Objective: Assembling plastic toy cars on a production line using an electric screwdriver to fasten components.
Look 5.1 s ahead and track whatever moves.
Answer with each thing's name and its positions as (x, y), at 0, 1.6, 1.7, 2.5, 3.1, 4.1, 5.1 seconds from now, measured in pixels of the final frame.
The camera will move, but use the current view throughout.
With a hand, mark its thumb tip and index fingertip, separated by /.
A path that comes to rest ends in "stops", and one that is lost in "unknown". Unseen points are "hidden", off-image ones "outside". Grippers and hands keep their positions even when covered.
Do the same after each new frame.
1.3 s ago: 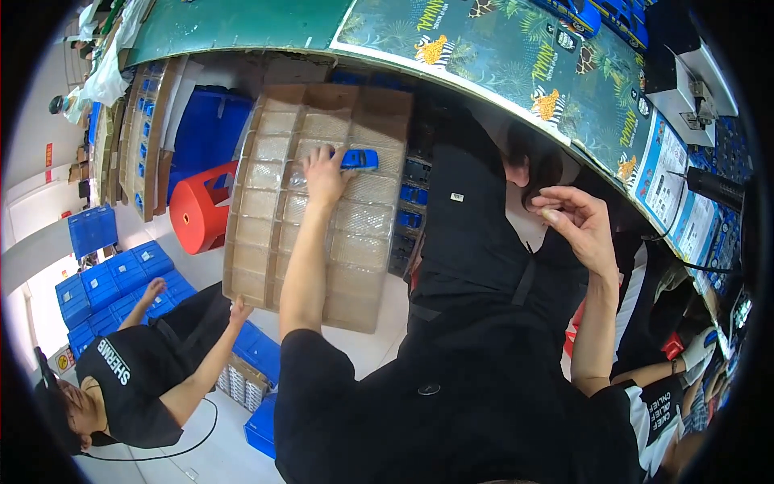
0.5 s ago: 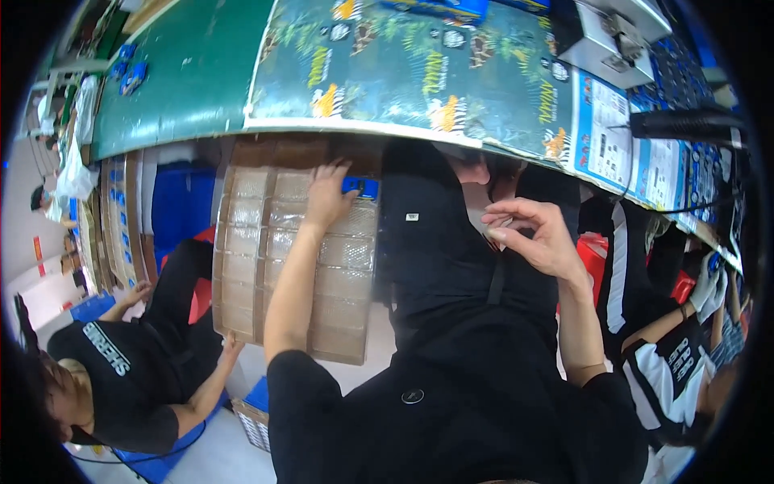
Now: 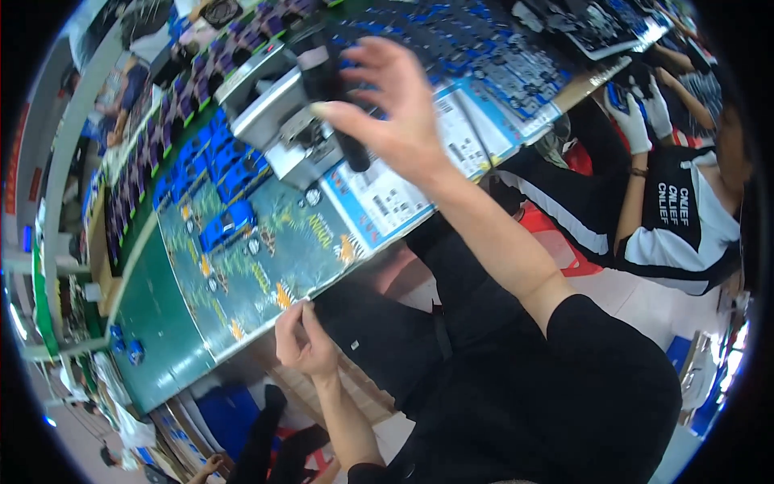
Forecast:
blue toy car: hidden (323, 257) (324, 257) (330, 250) (337, 242) (354, 270) (300, 254)
black electric screwdriver: (327, 91) (368, 137) (366, 138) (296, 72) (312, 98) (322, 197) (375, 91)
left hand: (305, 310)/(300, 304) (311, 241)/(308, 229) (313, 240)/(311, 228) (325, 225)/(326, 216) (333, 215)/(330, 206) (331, 220)/(323, 207) (294, 250)/(278, 225)
right hand: (317, 122)/(357, 49) (319, 171)/(320, 134) (320, 173)/(318, 130) (236, 81)/(262, 82) (260, 107)/(266, 110) (264, 250)/(289, 223) (305, 113)/(323, 119)

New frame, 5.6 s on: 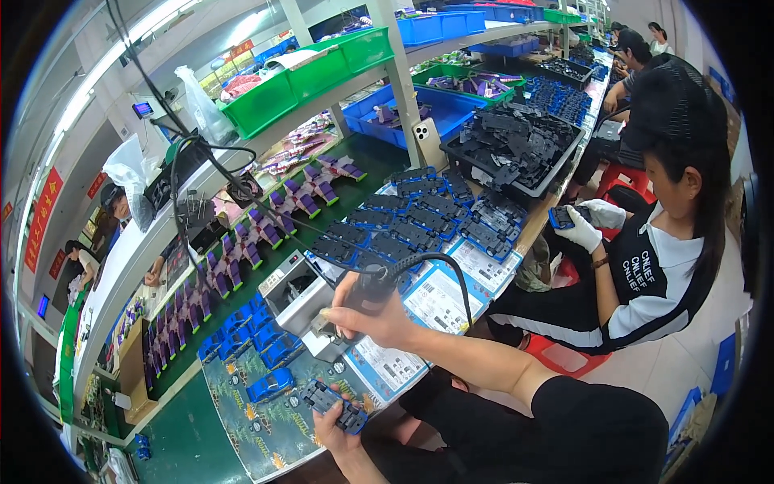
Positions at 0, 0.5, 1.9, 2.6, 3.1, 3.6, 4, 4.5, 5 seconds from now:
blue toy car: (335, 408) (330, 412) (293, 426) (298, 421) (280, 445) (227, 461) (167, 456) stops
black electric screwdriver: (368, 296) (355, 279) (382, 362) (387, 381) (416, 319) (429, 291) (447, 306) (477, 355) (498, 340)
left hand: (339, 407)/(319, 385) (345, 408)/(325, 385) (347, 395)/(328, 380) (343, 397)/(330, 383) (292, 410)/(308, 385) (280, 451)/(244, 425) (348, 421)/(324, 408) (470, 253)/(447, 258) (474, 258)/(453, 253)
right hand: (327, 315)/(337, 313) (302, 316)/(311, 306) (330, 408)/(338, 398) (338, 431)/(345, 409) (371, 353)/(372, 344) (395, 311)/(395, 308) (412, 327)/(413, 324) (456, 407)/(451, 382) (475, 381)/(471, 356)

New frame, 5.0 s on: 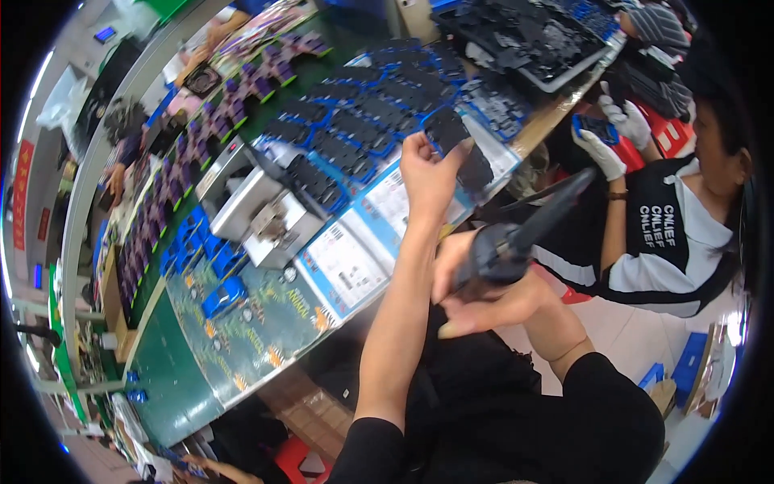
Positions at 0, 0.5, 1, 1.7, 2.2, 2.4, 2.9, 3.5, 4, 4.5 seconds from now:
blue toy car body: (457, 150) (309, 310) (308, 305) (308, 308) (313, 305) (314, 306) (314, 307) (307, 310) stops
black toy car chassis plate: (460, 150) (306, 313) (306, 306) (308, 309) (312, 306) (314, 307) (314, 308) (307, 313) stops
black electric screwdriver: (481, 269) (325, 172) (216, 200) (237, 205) (238, 213) (241, 204) (331, 208) (333, 190) stops
left hand: (462, 145)/(435, 136) (287, 298)/(299, 290) (291, 294)/(300, 284) (295, 295)/(300, 287) (295, 291)/(304, 284) (300, 292)/(306, 284) (302, 294)/(303, 284) (285, 302)/(289, 292) (289, 302)/(291, 289) (291, 299)/(291, 288)
right hand: (441, 326)/(440, 288) (249, 200)/(254, 193) (175, 247)/(205, 249) (181, 227)/(206, 233) (180, 226)/(204, 228) (182, 236)/(207, 227) (266, 260)/(259, 182) (330, 322)/(343, 300) (332, 324)/(334, 313) (331, 322)/(322, 296)

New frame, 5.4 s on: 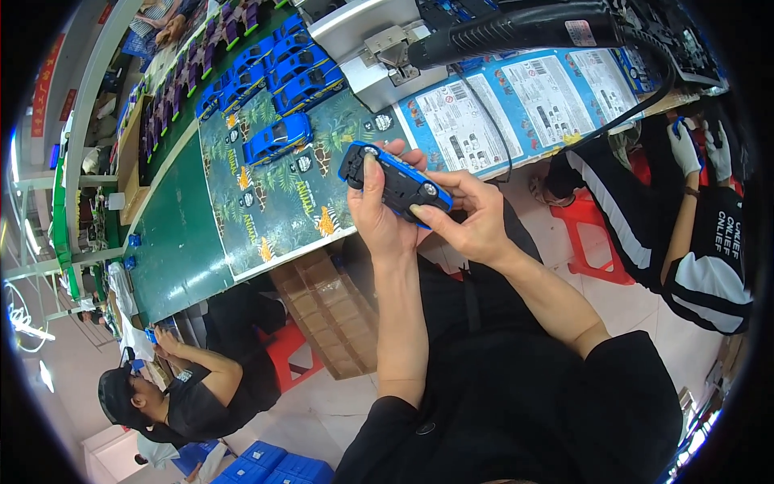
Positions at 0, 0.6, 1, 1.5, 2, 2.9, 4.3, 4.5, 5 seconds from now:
blue toy car body: (398, 181) (398, 184) (402, 187) (495, 249) (534, 274) (519, 247) (593, 211) (600, 210) (606, 215)
black toy car chassis plate: (392, 188) (391, 197) (395, 200) (497, 252) (541, 274) (568, 275) (630, 315) (620, 303) (613, 319)
left hand: (367, 163)/(378, 148) (364, 182)/(379, 148) (372, 193)/(385, 152) (500, 232)/(506, 206) (550, 269)/(550, 251) (522, 238)/(533, 220) (574, 163)/(603, 178) (585, 165)/(611, 178) (597, 174)/(610, 179)
right hand: (419, 214)/(424, 180) (418, 219)/(428, 185) (422, 228)/(436, 187) (523, 250)/(524, 233) (545, 248)/(544, 239) (588, 234)/(583, 241) (643, 279)/(645, 266) (605, 299)/(617, 247) (608, 279)/(621, 226)

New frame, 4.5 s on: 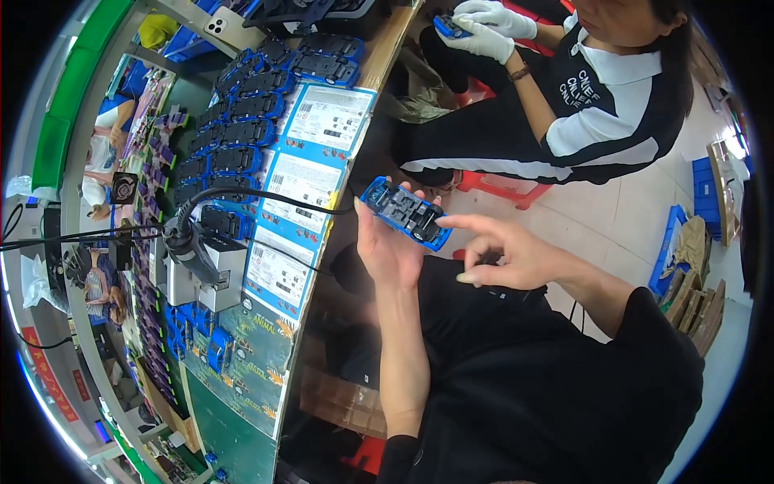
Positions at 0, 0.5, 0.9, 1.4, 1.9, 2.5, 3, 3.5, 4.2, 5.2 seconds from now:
blue toy car body: (405, 213) (414, 210) (409, 214) (408, 220) (406, 224) (407, 252) (407, 263) (413, 258) (385, 262) (372, 268)
black toy car chassis plate: (493, 259) (506, 273) hidden hidden hidden (482, 243) (439, 240) (424, 251) hidden hidden
left hand: (354, 206)/(390, 179) (364, 203)/(392, 180) (357, 205)/(392, 179) (358, 210)/(393, 185) (355, 214)/(391, 188) (355, 241)/(395, 215) (359, 252)/(395, 231) (370, 241)/(401, 225) (369, 246)/(384, 228) (352, 246)/(372, 223)
right hand: (468, 277)/(442, 225) (456, 259)/(438, 199) (458, 266)/(435, 201) (459, 264)/(430, 214) (461, 263)/(432, 218) (448, 199)/(441, 197) (410, 198)/(408, 199) (394, 214)/(394, 213) (420, 257)/(388, 240) (417, 245)/(382, 245)

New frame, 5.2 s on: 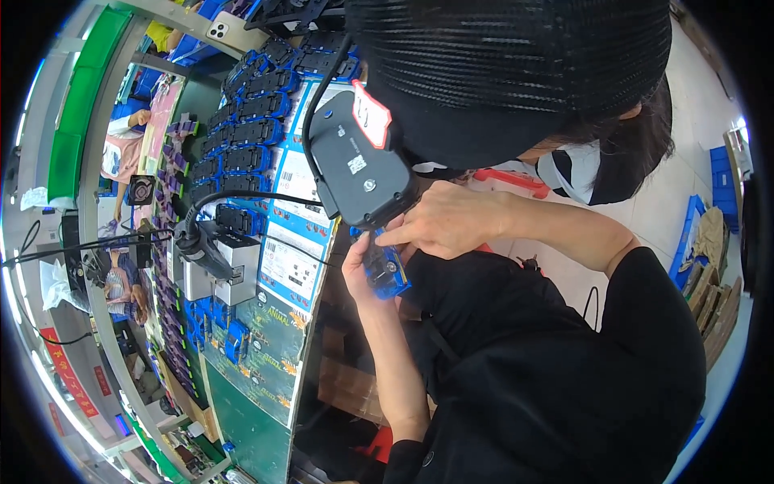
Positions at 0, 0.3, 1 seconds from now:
blue toy car body: (381, 260) (389, 254) (413, 268)
black toy car chassis plate: hidden (463, 235) (408, 271)
left hand: (361, 238)/(381, 215) (361, 240)/(383, 223) (357, 256)/(394, 225)
right hand: (424, 237)/(390, 237) (421, 205)/(411, 195) (369, 242)/(368, 237)

